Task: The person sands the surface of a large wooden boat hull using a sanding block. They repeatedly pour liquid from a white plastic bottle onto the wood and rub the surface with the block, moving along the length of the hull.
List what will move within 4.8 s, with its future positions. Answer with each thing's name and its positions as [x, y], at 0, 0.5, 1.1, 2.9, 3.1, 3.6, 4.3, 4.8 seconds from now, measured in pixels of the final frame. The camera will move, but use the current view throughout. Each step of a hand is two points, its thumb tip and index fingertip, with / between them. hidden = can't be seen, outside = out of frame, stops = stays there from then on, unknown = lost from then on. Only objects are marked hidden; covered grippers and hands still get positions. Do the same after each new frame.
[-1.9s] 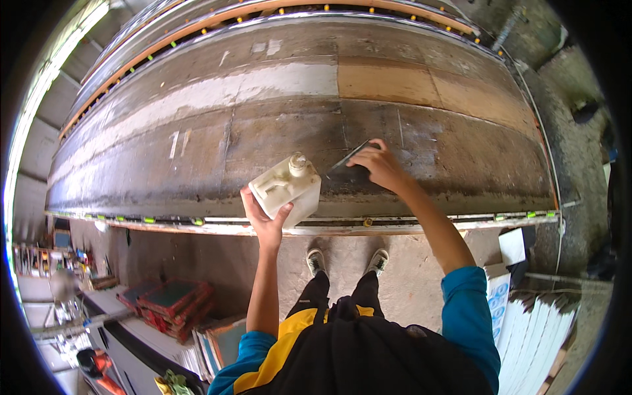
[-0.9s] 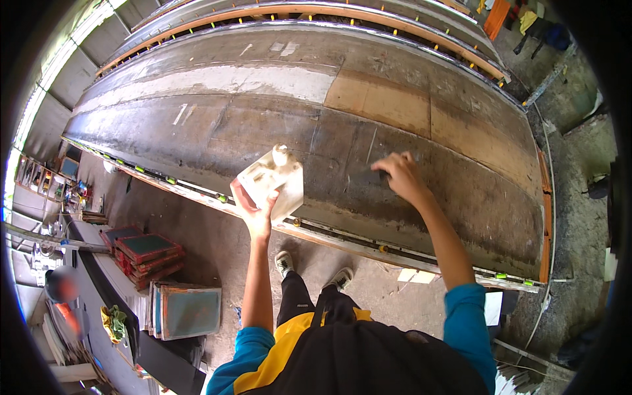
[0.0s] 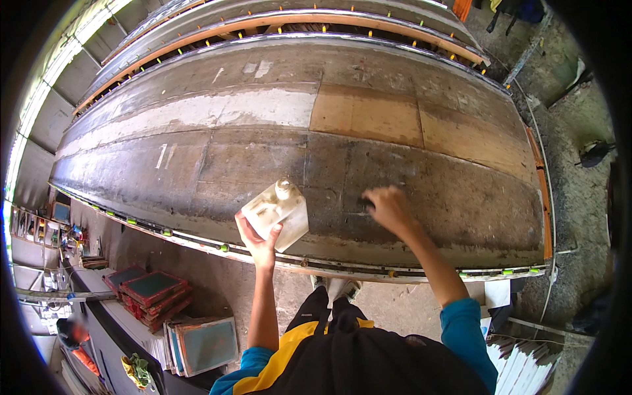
white plastic jug: [276, 214] [276, 219] [292, 220] [298, 174] [287, 170] [307, 168] [337, 167] [393, 189]
dark gray flat block: [367, 203] [372, 243] [389, 235] [348, 168] [413, 170] [360, 156] [425, 183] [479, 217]
left hand: [283, 223]/[252, 208] [284, 231]/[251, 215] [303, 233]/[267, 214] [302, 187]/[273, 168] [295, 181]/[267, 163] unknown
right hand: [372, 202]/[368, 194] [383, 244]/[377, 235] [395, 235]/[390, 228] [353, 157]/[369, 150] [406, 156]/[419, 155] [359, 146]/[379, 139] [424, 177]/[442, 173] [484, 211]/[493, 209]

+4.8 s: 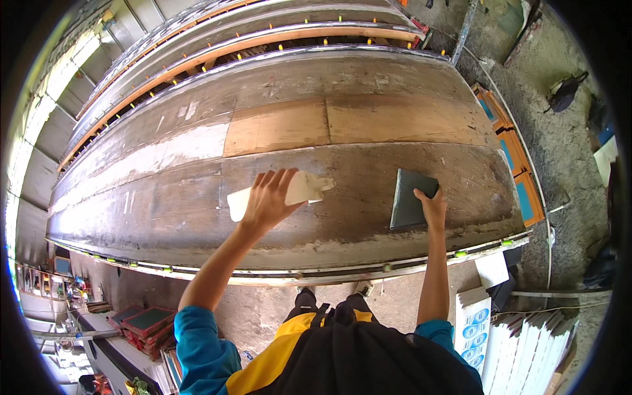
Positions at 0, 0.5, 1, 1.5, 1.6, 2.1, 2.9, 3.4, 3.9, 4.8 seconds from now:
white plastic jug: [276, 195] [369, 168] [350, 150] [297, 168] [296, 168] [267, 169] [245, 174] [255, 173] [287, 170] [296, 158]
dark gray flat block: [413, 198] [458, 202] [469, 206] [425, 161] [419, 157] [413, 155] [373, 166] [313, 182] [375, 181] [402, 178]
left hand: [302, 201]/[294, 170] [390, 184]/[399, 156] [374, 163]/[378, 135] [328, 166]/[316, 138] [323, 165]/[308, 137] [278, 166]/[256, 139] [249, 173]/[228, 160] [260, 168]/[239, 155] [318, 171]/[310, 140] [325, 163]/[322, 134]
right hand: [416, 191]/[431, 186] [462, 196]/[470, 192] [474, 201]/[481, 197] [428, 167]/[436, 158] [417, 163]/[423, 154] [403, 157]/[413, 149] [366, 154]/[382, 142] [323, 179]/[321, 169] [381, 192]/[388, 177] [402, 190]/[413, 168]

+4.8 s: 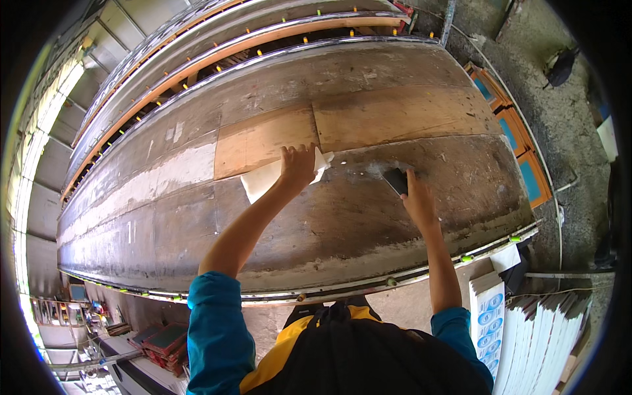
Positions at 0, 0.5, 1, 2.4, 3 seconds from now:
white plastic jug: [284, 174] [266, 177] [232, 189] [218, 207] [214, 213]
dark gray flat block: [398, 182] [361, 160] [351, 154] [306, 169] [332, 158]
left hand: [315, 175]/[308, 145] [293, 170]/[278, 144] [237, 181]/[214, 165] [220, 206]/[199, 198] [218, 213]/[196, 205]
right hand: [399, 195]/[408, 169] [360, 177]/[362, 160] [350, 167]/[353, 148] [315, 180]/[316, 162] [330, 164]/[332, 140]

